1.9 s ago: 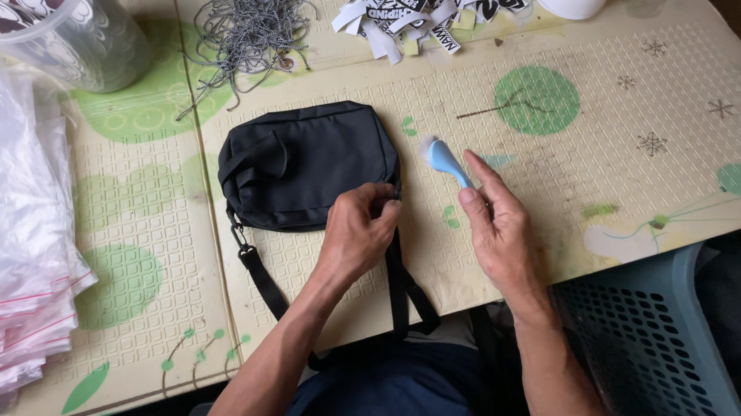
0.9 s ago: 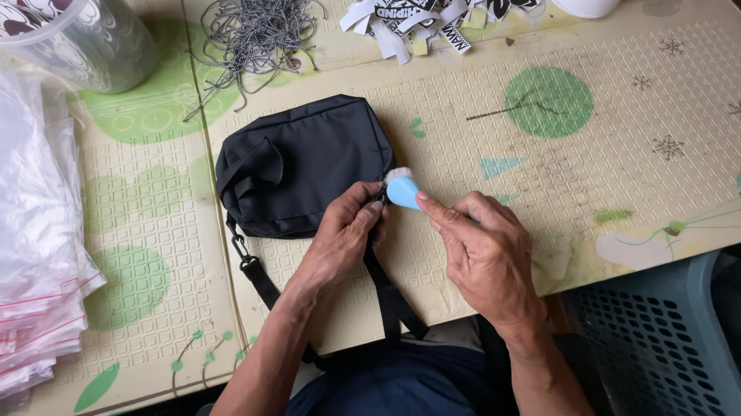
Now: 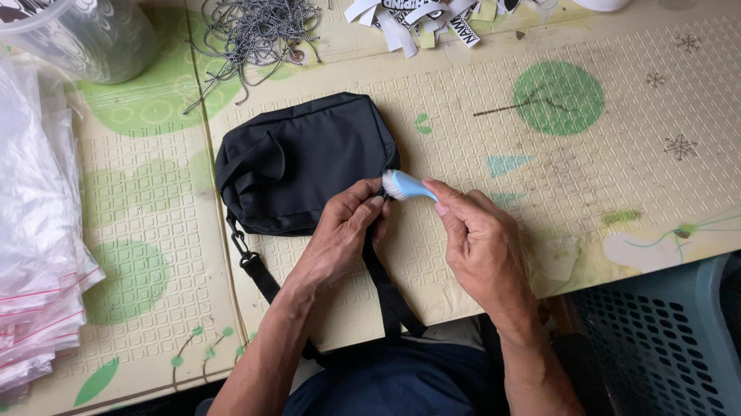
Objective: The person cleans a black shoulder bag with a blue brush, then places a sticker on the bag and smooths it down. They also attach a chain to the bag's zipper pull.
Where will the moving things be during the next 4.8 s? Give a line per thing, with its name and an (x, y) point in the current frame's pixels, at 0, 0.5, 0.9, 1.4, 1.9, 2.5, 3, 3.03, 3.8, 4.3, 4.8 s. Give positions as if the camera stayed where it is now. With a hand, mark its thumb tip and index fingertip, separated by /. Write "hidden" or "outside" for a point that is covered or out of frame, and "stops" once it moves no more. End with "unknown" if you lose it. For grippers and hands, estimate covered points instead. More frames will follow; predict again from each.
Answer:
small blue brush: (419, 190) (421, 204) (427, 186) (420, 200) (410, 227) (411, 204) (440, 208) (441, 208) (415, 200) (413, 210) (409, 211)
left hand: (382, 199)/(398, 208) (391, 204)/(397, 186) (402, 226)/(403, 185) (400, 229)/(398, 182) (400, 227)/(397, 183) (400, 228)/(394, 178) (382, 224)/(389, 185) (387, 225)/(389, 184) (389, 207)/(412, 192) (382, 196)/(400, 185) (377, 190)/(397, 201)
right hand: (444, 204)/(422, 179) (446, 228)/(429, 199) (448, 210)/(435, 178) (444, 223)/(428, 193) (437, 248)/(413, 221) (436, 230)/(416, 199) (459, 229)/(451, 200) (460, 229)/(452, 200) (442, 219)/(424, 190) (438, 224)/(414, 198) (434, 224)/(409, 203)

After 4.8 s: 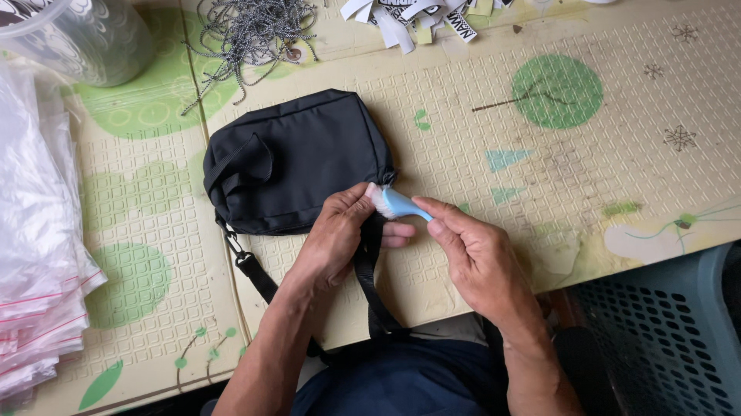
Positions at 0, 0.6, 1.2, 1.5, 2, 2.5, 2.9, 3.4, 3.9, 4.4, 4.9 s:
black shoulder bag: (298, 163) (293, 164) (290, 165) (290, 165) (287, 166) (283, 168) (286, 165) (296, 172) (298, 171) stops
small blue brush: (409, 207) (407, 202) (420, 211) (408, 189) (404, 209) (455, 195) (432, 195) (397, 176) (394, 187) (352, 207) (363, 197)
left hand: (376, 187)/(396, 197) (371, 184)/(391, 191) (383, 202)/(396, 193) (390, 207)/(408, 185) (383, 222)/(402, 197) (428, 237)/(403, 198) (359, 203)/(345, 182) (351, 154)/(351, 168) (355, 148)/(324, 162) (352, 145)/(350, 162) (348, 148)/(348, 163)
right hand: (434, 219)/(408, 198) (433, 218)/(408, 193) (446, 233)/(431, 202) (434, 210)/(417, 181) (427, 232)/(414, 201) (476, 220)/(469, 187) (456, 220)/(440, 188) (412, 202)/(400, 172) (404, 222)/(404, 186) (368, 227)/(357, 197) (395, 220)/(373, 196)

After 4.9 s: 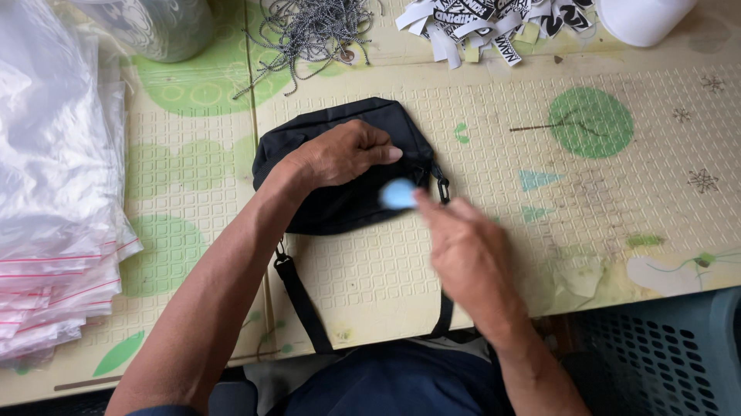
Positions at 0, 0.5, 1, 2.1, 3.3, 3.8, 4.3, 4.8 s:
black shoulder bag: (344, 166) (346, 170) (343, 164) (348, 167) (316, 101) (387, 177) (381, 163) (376, 163)
small blue brush: (408, 198) (365, 263) (407, 183) (346, 142) (501, 163) (511, 160) (473, 102) (322, 151)
left hand: (391, 150)/(387, 165) (377, 137)/(362, 157) (310, 174)/(306, 161) (285, 179)/(260, 169) (341, 83)/(318, 27) (474, 186)/(442, 168) (299, 175)/(280, 159) (292, 176)/(274, 169)
right hand: (437, 224)/(416, 198) (392, 284)/(368, 249) (431, 222)/(407, 188) (369, 167)/(343, 139) (509, 181)/(504, 155) (498, 188)/(509, 157) (461, 150)/(484, 99) (343, 160)/(320, 143)

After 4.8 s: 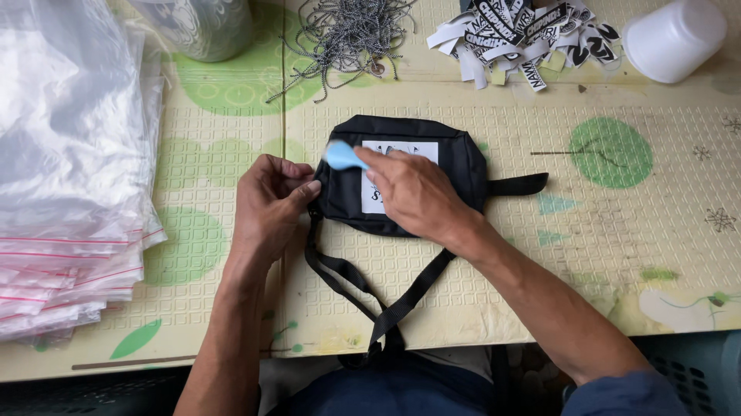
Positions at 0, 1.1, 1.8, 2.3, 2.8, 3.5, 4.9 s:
small blue brush: (352, 159) (487, 120) (459, 267) (421, 148) (375, 214) (431, 221) (373, 132)
left hand: (319, 182)/(302, 173) (341, 187)/(335, 169) (374, 234)/(338, 168) (372, 232)/(338, 165) (369, 233)/(333, 161) (361, 238)/(340, 171) (367, 231)/(327, 180)
right hand: (372, 171)/(350, 152) (506, 136)/(483, 118) (479, 257)/(444, 254) (447, 160)/(428, 146) (399, 221)/(369, 205) (457, 225)/(433, 212) (397, 143)/(373, 122)

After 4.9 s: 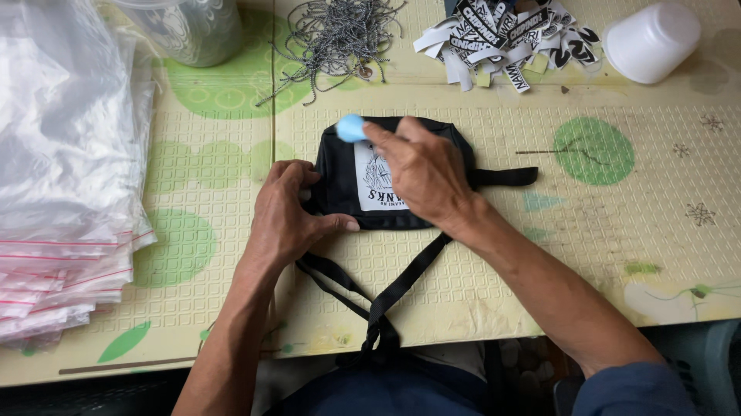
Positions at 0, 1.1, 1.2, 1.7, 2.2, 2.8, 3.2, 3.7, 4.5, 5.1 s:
black shoulder bag: (391, 173) (397, 173) (396, 173) (395, 175) (396, 173) (398, 171) (399, 172) (399, 173) (407, 174) (408, 175)
small blue brush: (360, 132) (427, 156) (422, 151) (393, 90) (425, 109) (470, 127) (516, 183) (352, 250) (487, 294) (496, 268)
left hand: (357, 230)/(316, 180) (346, 185)/(357, 177) (358, 191)/(361, 192) (359, 182)/(352, 194) (368, 153)/(339, 130) (370, 154)/(337, 131) (371, 155)/(339, 129) (372, 155)/(341, 130) (445, 263)/(456, 199) (451, 257)/(455, 257)
right hand: (384, 142)/(361, 123) (438, 178)/(430, 155) (433, 168)/(419, 152) (396, 93)/(403, 102) (444, 105)/(437, 111) (492, 135)/(476, 130) (545, 203)/(526, 183) (384, 275)/(359, 242) (512, 306)/(494, 281) (509, 281)/(496, 256)

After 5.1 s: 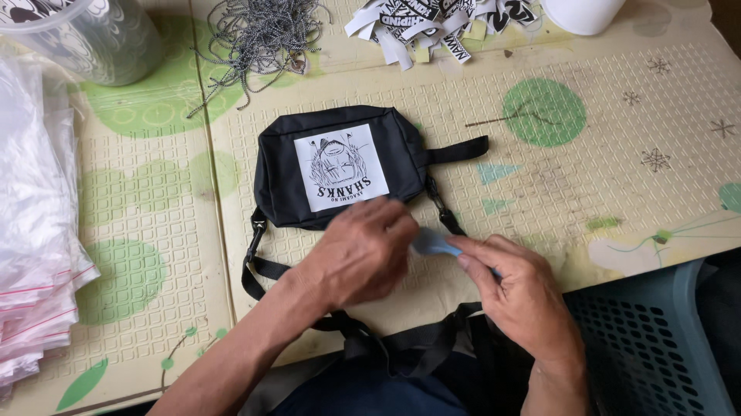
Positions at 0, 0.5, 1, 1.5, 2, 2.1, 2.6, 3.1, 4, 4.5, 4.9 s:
small blue brush: (446, 247) (445, 194) (425, 181) (418, 195) (282, 266) (325, 222) (383, 200) (372, 227) (294, 227) (490, 175) (404, 225)
left hand: (400, 243)/(403, 243) (398, 173)/(403, 170) (398, 166)/(406, 161) (385, 205)/(392, 184) (366, 153)/(349, 161) (363, 155)/(349, 162) (357, 161)/(337, 168) (325, 161)/(305, 187) (246, 132)/(304, 173) (316, 206)/(304, 176) (323, 234)/(303, 173)
right hand: (460, 259)/(445, 236) (463, 216)/(456, 189) (440, 207)/(432, 180) (432, 214)/(423, 192) (310, 278)/(282, 254) (350, 243)/(334, 213) (400, 227)/(392, 194) (399, 251)/(383, 220) (325, 238)/(295, 222) (507, 198)/(503, 166) (420, 243)/(405, 217)

